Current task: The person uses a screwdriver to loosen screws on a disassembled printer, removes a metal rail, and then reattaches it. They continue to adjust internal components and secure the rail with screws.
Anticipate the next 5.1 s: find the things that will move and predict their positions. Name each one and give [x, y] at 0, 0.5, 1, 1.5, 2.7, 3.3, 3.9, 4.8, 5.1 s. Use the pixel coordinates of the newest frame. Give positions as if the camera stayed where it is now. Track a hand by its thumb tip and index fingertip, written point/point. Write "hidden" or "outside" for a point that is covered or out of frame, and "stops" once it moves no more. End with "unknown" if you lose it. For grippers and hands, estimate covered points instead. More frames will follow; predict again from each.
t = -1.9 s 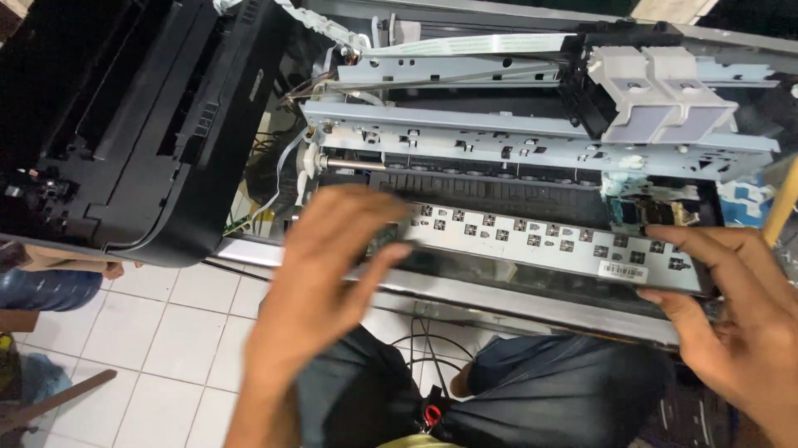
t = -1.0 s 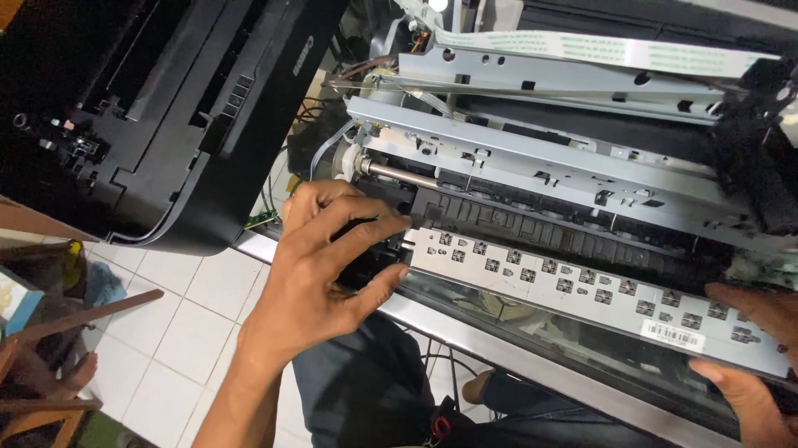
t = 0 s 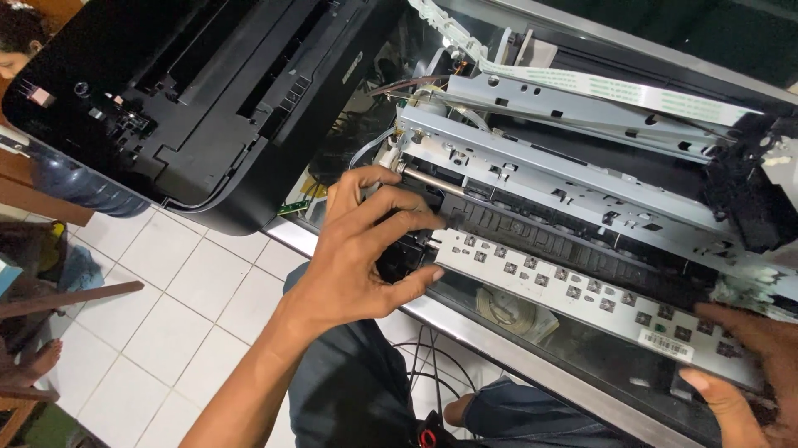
perforated metal rail with barcode label: [589, 296] [584, 297] [588, 304] [583, 299] [557, 289] [564, 302] stops
left hand: [446, 270]/[440, 227] [444, 275]/[442, 227] [442, 280]/[444, 231] [441, 281]/[443, 233] [471, 283]/[470, 229] [436, 287]/[452, 229] [442, 280]/[453, 227] [447, 279]/[454, 231] [437, 281]/[453, 233]
right hand: [691, 367]/[710, 308] [679, 358]/[698, 306] [684, 371]/[701, 314] [673, 370]/[686, 312] [643, 351]/[665, 299] [717, 395]/[759, 345] [710, 381]/[738, 335] [725, 376]/[737, 347] [717, 377]/[728, 348]

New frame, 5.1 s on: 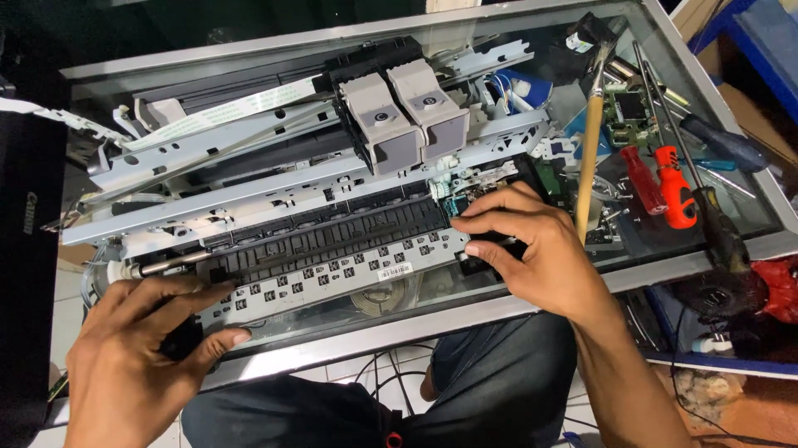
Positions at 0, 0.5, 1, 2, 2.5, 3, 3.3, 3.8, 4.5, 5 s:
perforated metal rail with barcode label: [337, 275] [345, 276] [345, 271] [325, 282] [351, 272] [353, 265] [354, 264] [358, 267] stops
left hand: [241, 335]/[224, 286] [298, 330]/[276, 271] [293, 316]/[285, 262] [434, 266]/[426, 233] [458, 268]/[445, 232] [457, 267]/[445, 230] [457, 266]/[444, 231] [461, 265]/[448, 229] [460, 271]/[443, 231] [457, 270]/[441, 231]
right hand: [463, 249]/[452, 226] [458, 252]/[446, 221] [465, 245]/[448, 221] [508, 235]/[507, 210] [635, 241]/[637, 226] [557, 272]/[573, 243] [563, 273]/[570, 245] [588, 273]/[565, 251] [645, 232]/[638, 214] [630, 231]/[625, 214]

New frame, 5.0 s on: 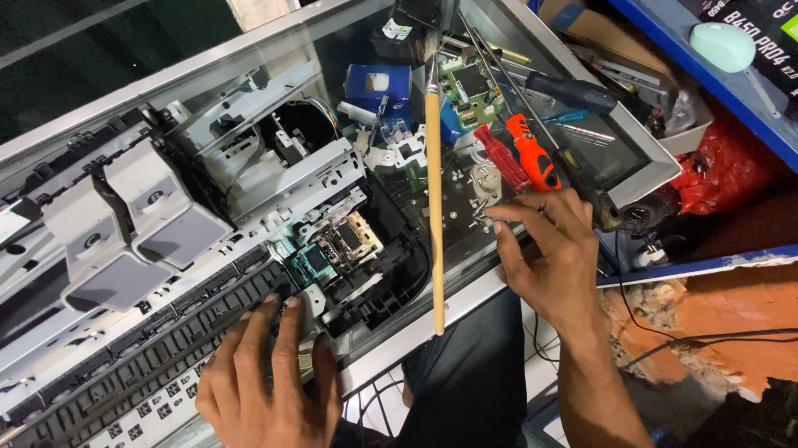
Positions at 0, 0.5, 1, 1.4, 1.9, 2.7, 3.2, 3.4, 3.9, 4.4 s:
perforated metal rail with barcode label: [191, 386] [182, 392] [187, 386] [191, 381] [188, 384] [162, 405] [166, 404] [177, 393] [182, 393] [185, 392]
small silver screw: hidden hidden [499, 240] [505, 220] hidden hidden hidden hidden hidden hidden
small silver screw: hidden hidden hidden hidden hidden hidden [445, 213] [468, 241] [474, 255] [474, 254]
right hand: [498, 225]/[489, 208] [454, 223]/[456, 208] [506, 240]/[493, 234] [508, 222]/[509, 214] [500, 233]/[499, 207] [431, 199]/[432, 201] [452, 220]/[452, 211] [468, 251]/[479, 228] [476, 259]/[476, 248] [474, 260]/[472, 243]

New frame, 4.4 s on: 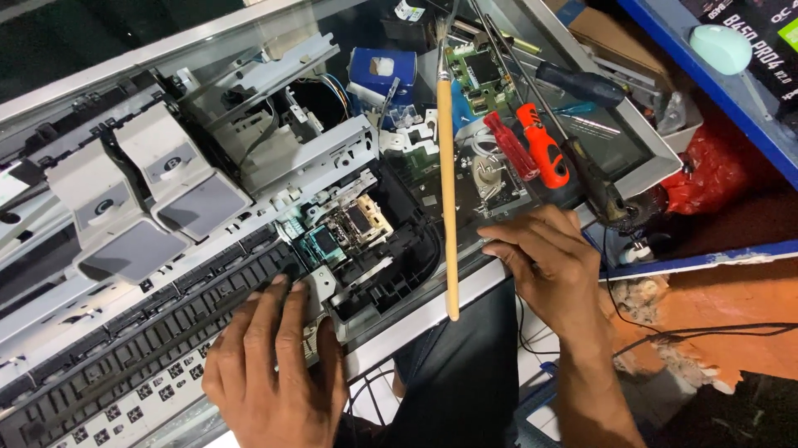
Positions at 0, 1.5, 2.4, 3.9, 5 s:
small silver screw: hidden hidden hidden [457, 330] [458, 291]
left hand: [330, 315]/[301, 285] [326, 323]/[296, 291] [309, 322]/[304, 303] [439, 348]/[446, 322] [450, 299]/[453, 286]
right hand: [483, 247]/[481, 229] [507, 243]/[494, 215] [500, 214]/[491, 197] [456, 336]/[464, 323] [552, 197]/[595, 148]

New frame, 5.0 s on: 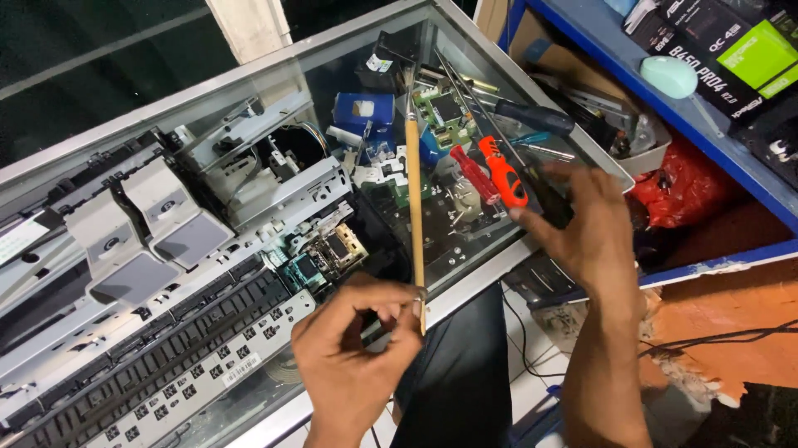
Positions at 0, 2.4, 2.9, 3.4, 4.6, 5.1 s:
long black-handled screwdriver: [514, 152] [554, 105] [537, 122] [501, 158] [279, 198] [250, 227]
small silver screw: [419, 300] [272, 313] [276, 314] [284, 303] [284, 298] [294, 312]
left hand: [415, 308]/[412, 295] [272, 326]/[275, 300] [278, 325]/[277, 301] [291, 317]/[283, 296] [288, 308]/[279, 291] [298, 317]/[293, 299]
right hand: [514, 216]/[548, 170] [670, 76]/[661, 101] unknown

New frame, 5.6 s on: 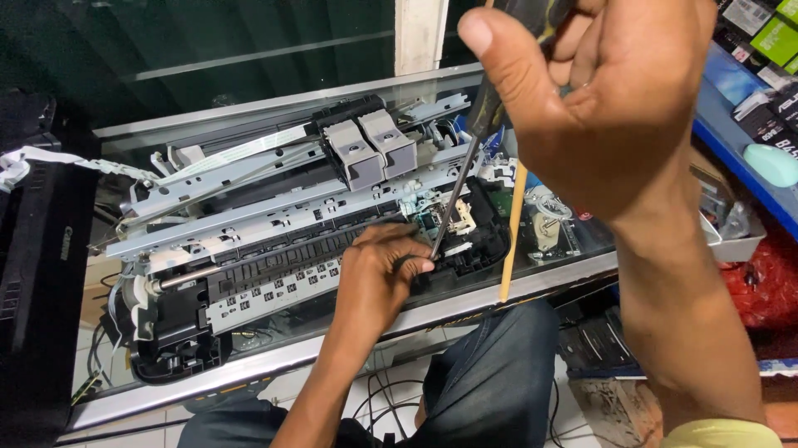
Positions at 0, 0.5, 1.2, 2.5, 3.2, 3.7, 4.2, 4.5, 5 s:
long black-handled screwdriver: [476, 141] [484, 145] [629, 204] [612, 253] [593, 174] [560, 140] [535, 124] [480, 125] [452, 136]
small silver screw: [431, 259] [429, 268] [434, 283] [452, 261] [434, 244] [431, 233] [427, 226] [421, 224] [418, 229]
left hand: [423, 264]/[432, 255] [411, 282]/[432, 262] [442, 286]/[441, 277] [399, 267]/[397, 240] [418, 266]/[411, 229] [428, 259]/[422, 234] [429, 262]/[423, 236] [428, 262]/[423, 234] [430, 268]/[421, 227]
right hand: [475, 6]/[550, 30] [500, 24]/[581, 80] [635, 197]/[640, 183] [631, 242]/[634, 238] [597, 159]/[599, 149] [548, 131]/[553, 113] [522, 122]/[525, 96] [474, 130]/[463, 116] [424, 148]/[455, 149]

